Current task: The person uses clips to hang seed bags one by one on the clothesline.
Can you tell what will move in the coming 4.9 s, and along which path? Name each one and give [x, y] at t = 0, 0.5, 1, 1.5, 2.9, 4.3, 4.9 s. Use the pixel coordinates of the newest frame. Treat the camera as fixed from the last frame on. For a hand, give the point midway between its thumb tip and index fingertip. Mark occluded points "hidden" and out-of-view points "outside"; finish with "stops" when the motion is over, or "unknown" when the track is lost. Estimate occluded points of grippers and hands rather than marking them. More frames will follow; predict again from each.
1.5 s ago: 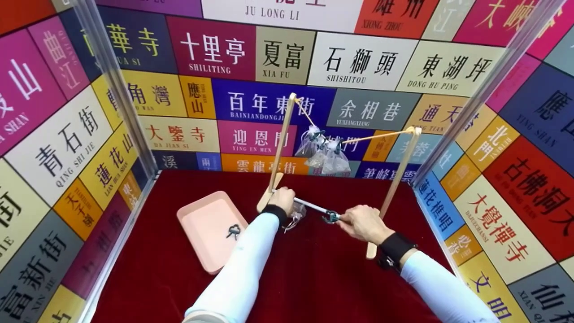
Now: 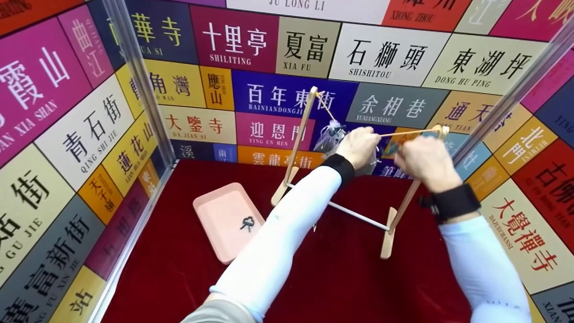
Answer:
dark green clip: [248, 223] [248, 223] [248, 223] hidden [250, 224] [318, 208] [329, 209]
left hand: [380, 138] [377, 138] [377, 140] [348, 159] [255, 223] [324, 198] [322, 207]
right hand: [408, 158] [403, 139] [394, 144] [393, 167] [372, 219] [326, 210] [340, 210]

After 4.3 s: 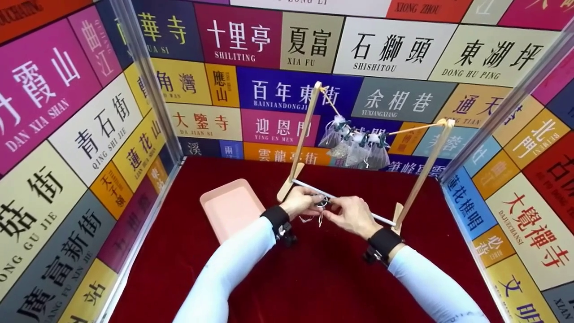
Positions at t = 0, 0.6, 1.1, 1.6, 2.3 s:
sheer white seed bag: [305, 200] [305, 200] [308, 183] [312, 164] [319, 132]
dark green clip: [323, 203] [334, 203] [339, 198] [338, 168] [336, 116]
left hand: [329, 193] [327, 202] [313, 194] [317, 146] [326, 106]
right hand: [331, 205] [345, 205] [351, 200] [361, 154] [349, 116]

